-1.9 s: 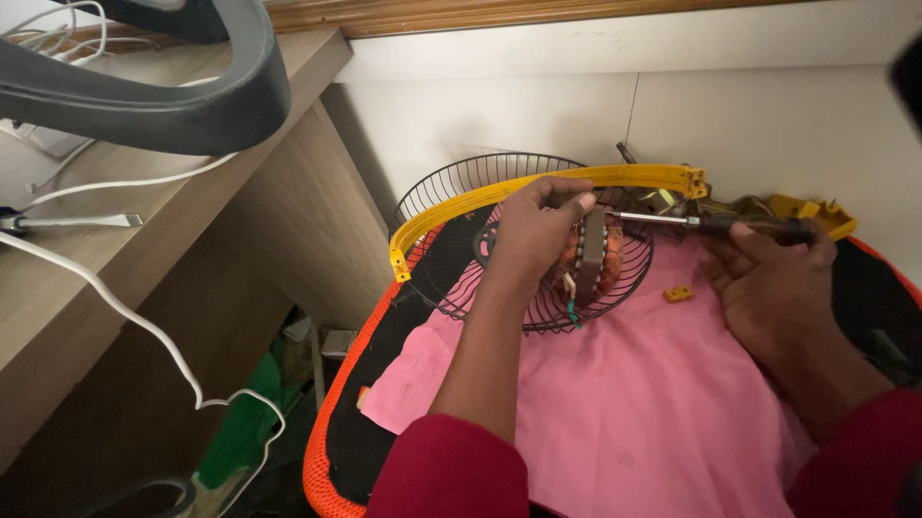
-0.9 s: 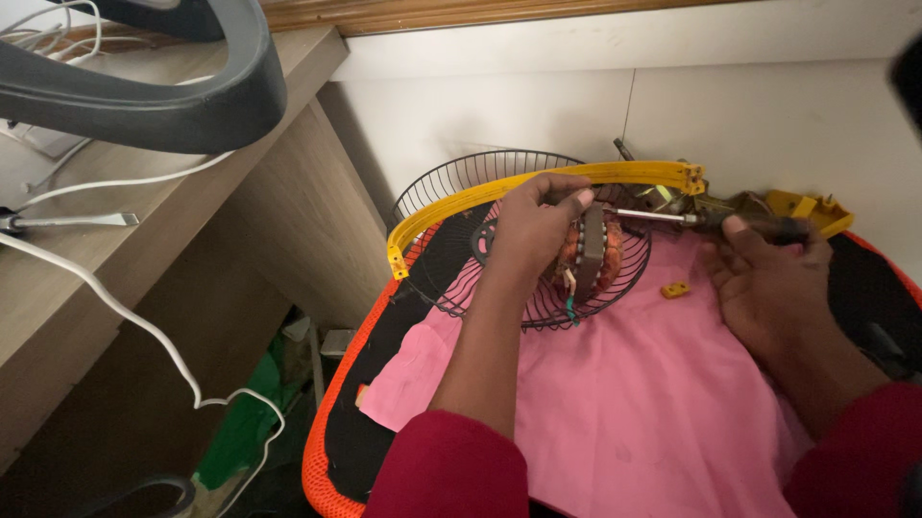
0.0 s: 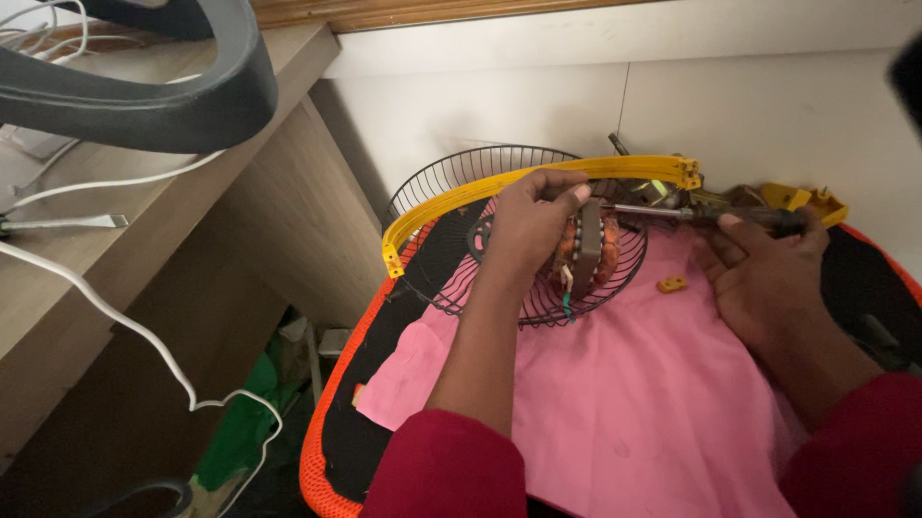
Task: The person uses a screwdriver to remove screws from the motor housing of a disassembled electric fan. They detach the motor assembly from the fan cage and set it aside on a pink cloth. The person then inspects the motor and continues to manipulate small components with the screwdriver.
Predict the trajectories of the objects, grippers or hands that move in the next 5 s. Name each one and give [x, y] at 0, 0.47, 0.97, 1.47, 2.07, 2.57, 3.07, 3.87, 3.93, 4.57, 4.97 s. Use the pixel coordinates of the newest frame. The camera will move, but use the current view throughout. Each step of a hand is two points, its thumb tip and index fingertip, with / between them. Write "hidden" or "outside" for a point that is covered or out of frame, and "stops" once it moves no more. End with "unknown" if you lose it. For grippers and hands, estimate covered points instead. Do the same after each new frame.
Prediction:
dark-handled screwdriver: [702, 214] [703, 216] [704, 213] [705, 220] [744, 252] [697, 347] stops
fan motor stator with copper coils: [586, 249] [586, 250] [585, 251] [588, 252] [590, 254] [596, 249] [609, 255] [612, 249] [611, 251] [637, 268] [637, 268]
small yellow plastic clip: hidden hidden hidden hidden hidden hidden hidden hidden hidden [605, 176] [658, 185]
left hand: [585, 192]/[582, 180] [586, 192]/[582, 182] [587, 193]/[583, 183] [587, 195]/[585, 186] [591, 200]/[587, 188] [589, 195]/[591, 184] [609, 198]/[607, 188] [607, 196]/[604, 184] [606, 189]/[604, 177] [620, 179]/[604, 156] [668, 197]/[660, 167]
right hand: [732, 222]/[784, 204] [752, 216]/[764, 211] [746, 217]/[745, 208] [745, 219]/[766, 214] [813, 213]/[814, 219] [672, 220]/[678, 225] [634, 221]/[625, 212] [660, 228]/[657, 210] [667, 226]/[663, 206] [730, 218]/[731, 201] [753, 215]/[764, 201]

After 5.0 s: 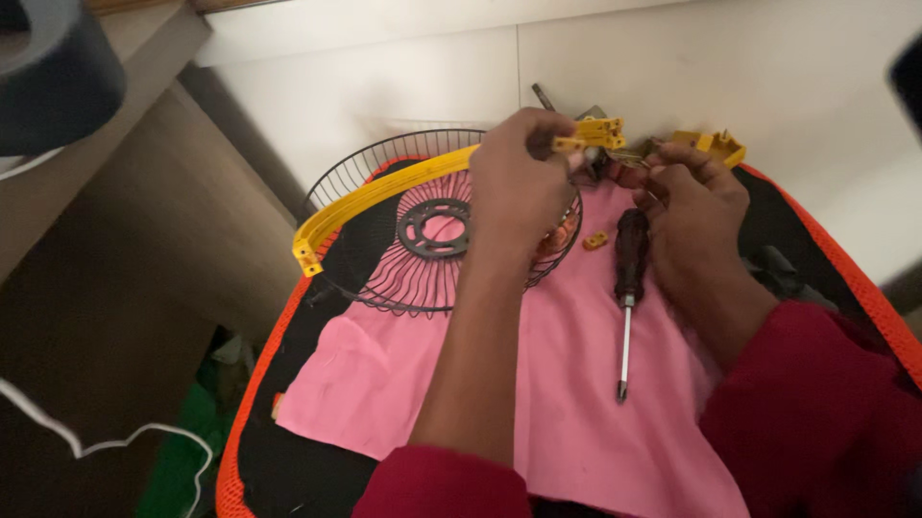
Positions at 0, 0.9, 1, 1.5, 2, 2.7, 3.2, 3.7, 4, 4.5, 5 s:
curved yellow plastic rim: [429, 168] [429, 168] [429, 168] [429, 168] [429, 168] [429, 168] [429, 168] [433, 145] [427, 129] [428, 132] [455, 66]
small yellow plastic clip: [568, 144] [556, 151] [555, 153] [567, 154] [570, 156] [653, 123] [631, 127] [632, 125] [629, 119] stops
left hand: [578, 154]/[567, 125] [564, 159]/[547, 145] [561, 158]/[547, 146] [561, 163]/[557, 144] [558, 160]/[561, 135] [544, 142]/[548, 142] [620, 62]/[598, 113] [624, 100]/[613, 142] [615, 85]/[598, 105] [605, 93]/[579, 109] [599, 21]/[605, 9]
right hand: [661, 167]/[670, 152] [584, 165]/[606, 144] [578, 171]/[599, 146] [578, 171]/[594, 140] [579, 171]/[587, 150] [656, 129]/[672, 124] [644, 132]/[651, 131] [637, 134]/[636, 128] [633, 130]/[631, 120] [644, 124]/[638, 118] [644, 126]/[636, 120]

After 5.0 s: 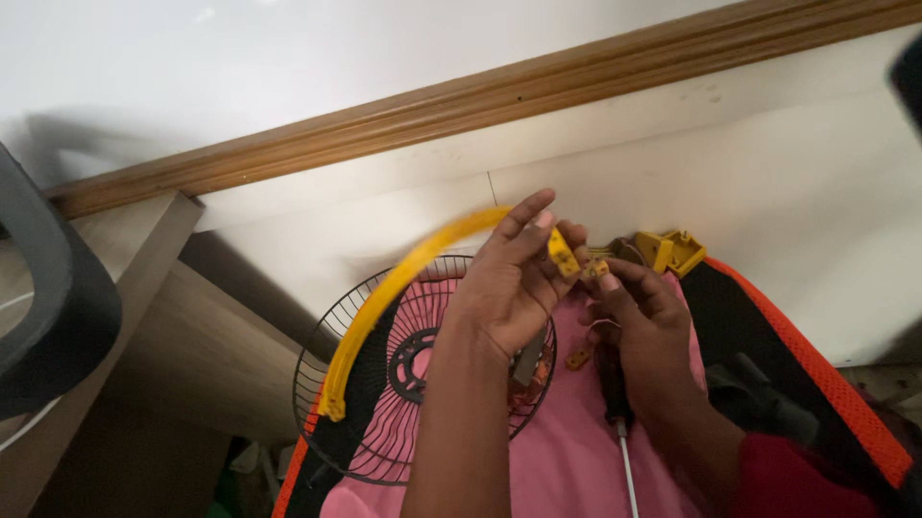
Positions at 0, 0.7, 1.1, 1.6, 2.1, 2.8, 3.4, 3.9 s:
curved yellow plastic rim: [421, 255] [357, 177] [368, 192] [344, 206] [363, 300] [349, 302] [343, 294] [337, 307]
small yellow plastic clip: [599, 268] [601, 269] [599, 268] [598, 271] [593, 269] [525, 302] [476, 289] [509, 294]
left hand: [546, 216]/[552, 194] [569, 215]/[582, 196] [576, 256]/[590, 238] [561, 235]/[582, 218] [500, 283]/[503, 257] [404, 304]/[376, 295] [391, 291]/[365, 290] [408, 301]/[359, 288]
right hand: [608, 280]/[600, 266] [608, 282]/[600, 264] [610, 282]/[600, 266] [605, 283]/[596, 269] [601, 283]/[592, 266] [539, 310]/[526, 293] [490, 288]/[478, 276] [526, 295]/[511, 280]

